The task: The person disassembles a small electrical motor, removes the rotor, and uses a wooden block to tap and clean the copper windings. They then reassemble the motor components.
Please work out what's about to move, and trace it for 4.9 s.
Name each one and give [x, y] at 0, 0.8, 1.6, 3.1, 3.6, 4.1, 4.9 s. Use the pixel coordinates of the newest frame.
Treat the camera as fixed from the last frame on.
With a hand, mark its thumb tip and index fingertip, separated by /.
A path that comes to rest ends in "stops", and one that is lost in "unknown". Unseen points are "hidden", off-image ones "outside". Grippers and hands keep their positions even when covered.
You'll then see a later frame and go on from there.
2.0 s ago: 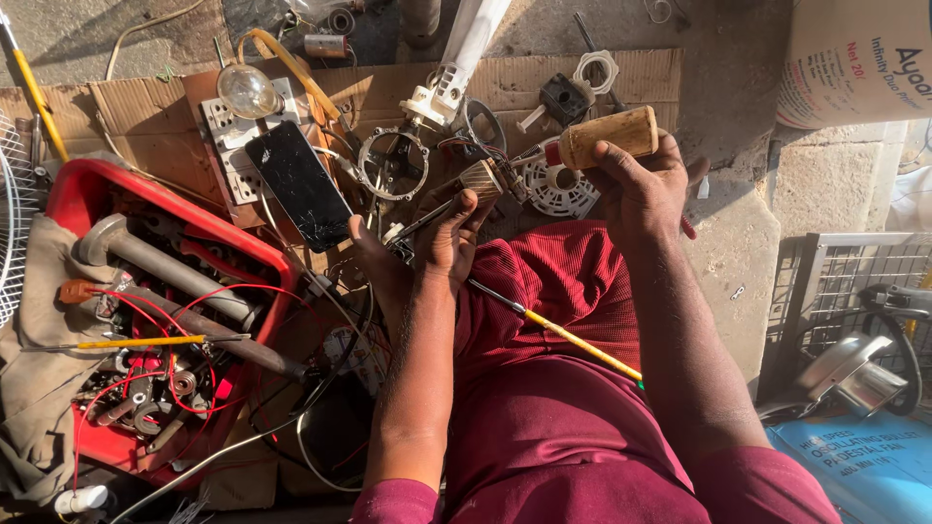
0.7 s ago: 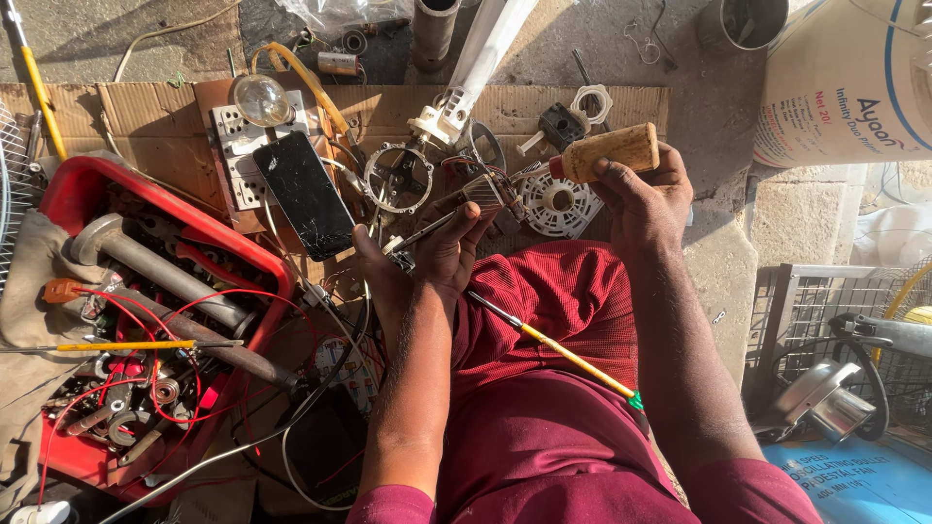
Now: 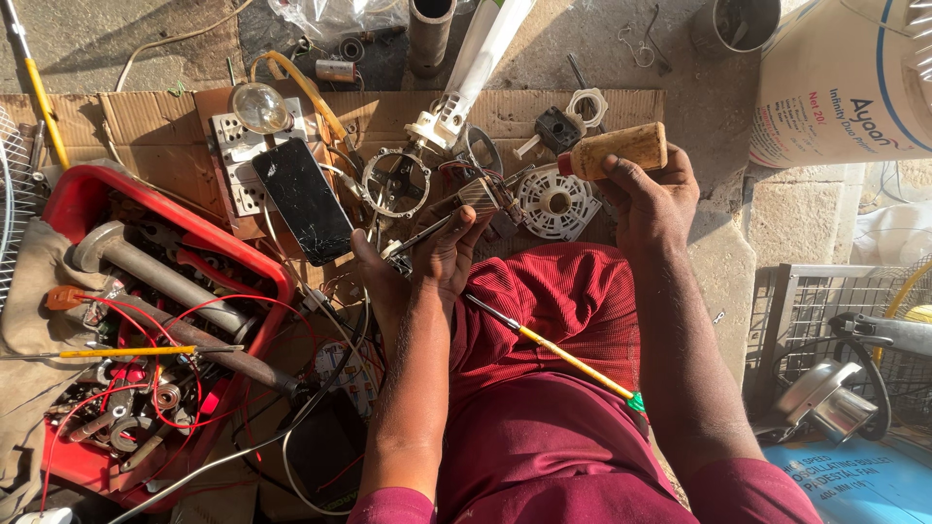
tan oil bottle with red cap: [616, 151] [546, 143] [536, 138] [684, 141] [706, 117] stops
motor rotor with steel shaft: [475, 198] [432, 197] [422, 217] [421, 224] [548, 209] [577, 159] [507, 146]
left hand: [467, 209]/[474, 194] [390, 214]/[414, 196] [394, 228]/[404, 215] [391, 201]/[417, 204] [571, 226]/[532, 200] [460, 189]/[448, 190] [488, 193]/[478, 182]
right hand: [617, 157]/[639, 139] [546, 144]/[551, 138] [531, 140]/[541, 135] [704, 147]/[671, 150] [563, 203]/[546, 208] [594, 152]/[583, 151] [496, 168]/[503, 134]

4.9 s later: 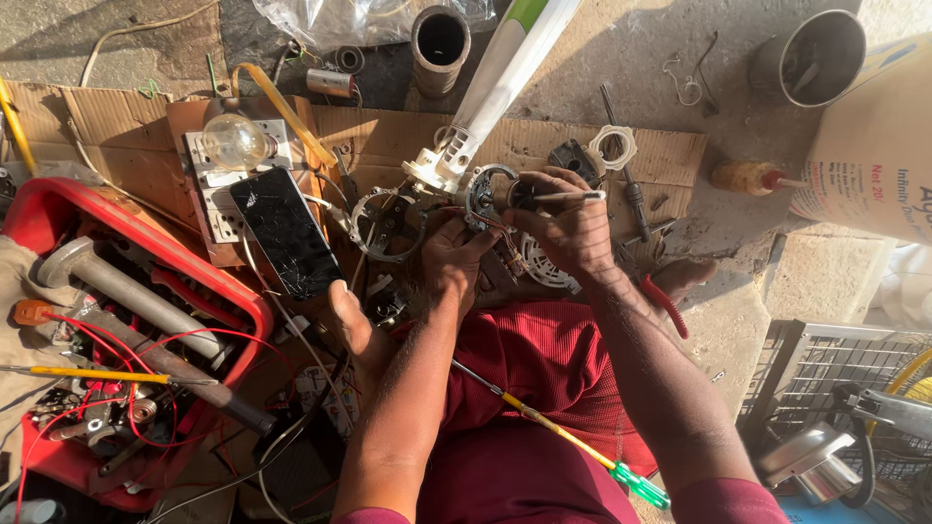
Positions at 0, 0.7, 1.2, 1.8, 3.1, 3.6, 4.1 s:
motor rotor with steel shaft: [527, 196] [515, 202] [503, 199] stops
right hand: [512, 219]/[525, 181] [506, 200]/[529, 191] [560, 191]/[580, 178] [569, 189]/[591, 208] [567, 171]/[590, 197] [560, 201]/[556, 178] [561, 182]/[567, 177]

